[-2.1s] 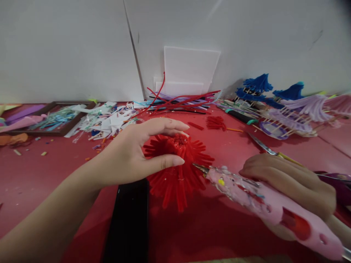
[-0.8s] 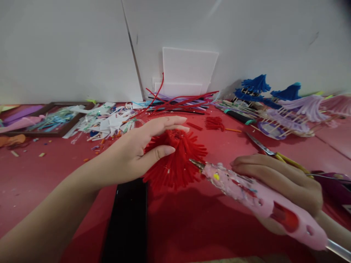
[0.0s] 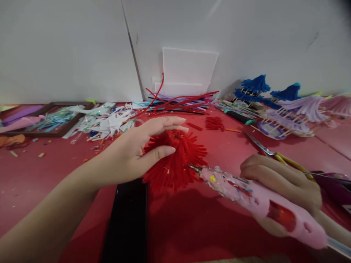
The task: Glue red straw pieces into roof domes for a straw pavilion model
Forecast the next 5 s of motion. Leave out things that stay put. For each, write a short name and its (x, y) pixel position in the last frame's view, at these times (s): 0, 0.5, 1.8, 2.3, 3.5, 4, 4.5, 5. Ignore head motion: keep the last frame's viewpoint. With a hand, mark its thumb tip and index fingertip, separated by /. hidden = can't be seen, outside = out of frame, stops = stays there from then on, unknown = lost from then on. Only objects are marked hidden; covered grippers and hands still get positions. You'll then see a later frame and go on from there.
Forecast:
red pipe-cleaner roof dome: (175, 157) (175, 158) (174, 164) (169, 176) (174, 162) stops
pink hot glue gun: (256, 199) (261, 211) (221, 164) stops
short red pipe-cleaner piece: (195, 126) (195, 126) (201, 131) (184, 140) (217, 157) (204, 162) (194, 169) (193, 171)
left hand: (170, 147)/(186, 123) (171, 146)/(183, 123) (181, 158)/(182, 134) (179, 144)/(177, 140) (183, 158)/(174, 123) (176, 151)/(177, 130) (178, 155)/(179, 130) (178, 156)/(179, 131)
right hand: (255, 181)/(244, 184) (268, 187)/(245, 183) (205, 132)/(206, 134) (184, 143)/(184, 150) (234, 148)/(232, 154) (220, 157)/(218, 167) (211, 177)/(206, 183) (204, 177)/(210, 187)

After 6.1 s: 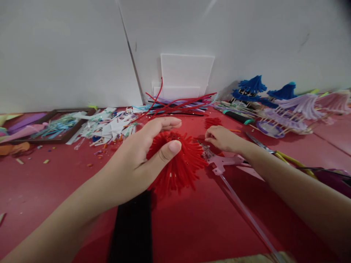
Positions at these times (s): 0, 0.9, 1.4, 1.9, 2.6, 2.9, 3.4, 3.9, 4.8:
short red pipe-cleaner piece: (203, 138) (211, 168) (203, 178) (222, 116) (206, 166) (205, 155) (201, 158) (203, 164) (208, 156)
left hand: (178, 144)/(182, 125) (188, 158)/(183, 160) (189, 168)/(182, 180) (92, 101)/(116, 140) (155, 114)/(148, 127) (181, 162)/(186, 130) (176, 156)/(188, 131) (177, 154)/(185, 131) (176, 155)/(184, 131)
right hand: (208, 137)/(207, 139) (193, 166)/(193, 170) (223, 181)/(211, 188) (232, 117)/(228, 115) (222, 162)/(210, 169) (215, 150)/(207, 161) (202, 155)/(205, 157) (203, 168)/(213, 173) (202, 161)/(211, 161)

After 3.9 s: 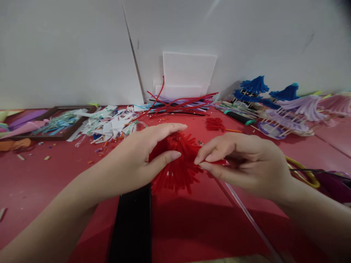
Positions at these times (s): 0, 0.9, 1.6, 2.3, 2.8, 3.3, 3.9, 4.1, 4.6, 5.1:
red pipe-cleaner roof dome: (175, 160) (175, 160) (176, 160) (178, 160) (180, 160) (181, 158) stops
short red pipe-cleaner piece: (204, 162) (209, 155) (206, 169) (209, 145) (213, 143) (213, 161) (214, 157) (212, 158) (209, 172) (210, 163)
left hand: (178, 152)/(186, 129) (177, 153)/(185, 130) (178, 153)/(187, 130) (178, 154)/(188, 131) (180, 154)/(186, 131) (179, 156)/(186, 137) (175, 154)/(183, 132) (176, 154)/(184, 131) stops
right hand: (204, 167)/(214, 172) (203, 160)/(212, 160) (201, 169)/(206, 180) (196, 149)/(209, 146) (199, 147)/(211, 146) (200, 161)/(212, 165) (200, 156)/(214, 159) (199, 158)/(213, 161) (204, 171)/(208, 183) (202, 163)/(200, 159)

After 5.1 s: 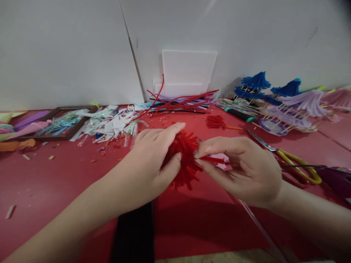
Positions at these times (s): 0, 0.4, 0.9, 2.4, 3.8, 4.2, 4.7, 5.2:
red pipe-cleaner roof dome: (182, 155) (182, 155) (179, 155) (176, 154) (172, 149) (172, 149) (173, 147) (175, 147)
short red pipe-cleaner piece: (210, 159) (209, 170) (223, 148) (211, 157) (205, 161) (203, 157) (199, 154) (199, 151)
left hand: (178, 154)/(184, 127) (178, 154)/(185, 126) (180, 151)/(181, 122) (178, 152)/(179, 124) (167, 169)/(170, 173) (166, 170)/(169, 176) (169, 155)/(166, 134) (170, 145)/(167, 125)
right hand: (202, 160)/(199, 156) (202, 167)/(194, 170) (210, 152)/(214, 140) (201, 161)/(205, 142) (194, 161)/(198, 142) (193, 160)/(200, 143) (198, 152)/(187, 154) (194, 149)/(188, 153)

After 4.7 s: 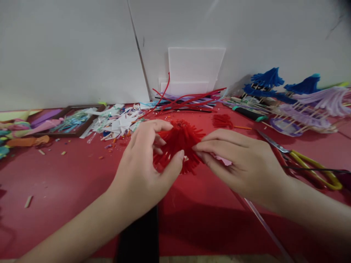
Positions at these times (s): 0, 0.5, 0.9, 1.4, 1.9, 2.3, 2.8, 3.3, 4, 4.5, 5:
red pipe-cleaner roof dome: (179, 145) (181, 145) (181, 144) (181, 145) (181, 145) (179, 144) (178, 142) (178, 140) (180, 139) (177, 137) (177, 138)
short red pipe-cleaner piece: (206, 153) (206, 150) (205, 149) (206, 154) (206, 152) (225, 137) hidden hidden hidden (226, 135) (218, 134)
left hand: (175, 153)/(173, 132) (175, 143)/(173, 123) (175, 143)/(173, 122) (177, 144)/(172, 125) (177, 144)/(171, 126) (171, 149)/(169, 131) (171, 163)/(171, 148) (168, 161)/(177, 155) (174, 163)/(177, 155) (168, 165)/(166, 146) (177, 132)/(175, 122)
right hand: (204, 151)/(194, 153) (201, 148)/(195, 152) (201, 147)/(194, 152) (201, 148)/(198, 157) (200, 147)/(199, 155) (225, 141)/(222, 142) (191, 172)/(194, 156) (196, 160)/(194, 162) (197, 163)/(190, 162) (228, 146)/(214, 138) (220, 136)/(213, 135)

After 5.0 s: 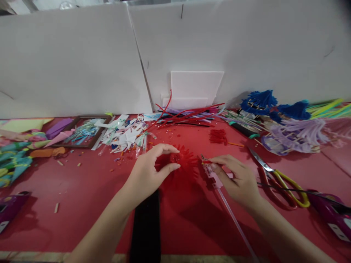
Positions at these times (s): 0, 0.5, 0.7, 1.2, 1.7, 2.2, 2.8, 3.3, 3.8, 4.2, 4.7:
red pipe-cleaner roof dome: (178, 166) (177, 166) (177, 166) (178, 168) (177, 169) (178, 168) (176, 168) (177, 168) (176, 169) (177, 172) (178, 174)
short red pipe-cleaner piece: (212, 162) (212, 167) (212, 166) (218, 170) (213, 189) (209, 192) (201, 185) (199, 185) (206, 189) hidden hidden
left hand: (178, 163)/(177, 153) (173, 163)/(176, 148) (176, 162)/(176, 154) (178, 164)/(175, 155) (178, 164)/(176, 155) (181, 168)/(180, 156) (181, 168)/(181, 156) (181, 169)/(182, 157) (180, 170)/(182, 158) stops
right hand: (213, 165)/(208, 163) (215, 169)/(208, 167) (216, 167)/(210, 164) (214, 170)/(214, 171) (213, 180)/(200, 171) (201, 185)/(193, 186) (193, 181)/(187, 181) (191, 182)/(185, 182) (198, 181)/(191, 182) (224, 156)/(212, 158) (233, 183)/(221, 171)

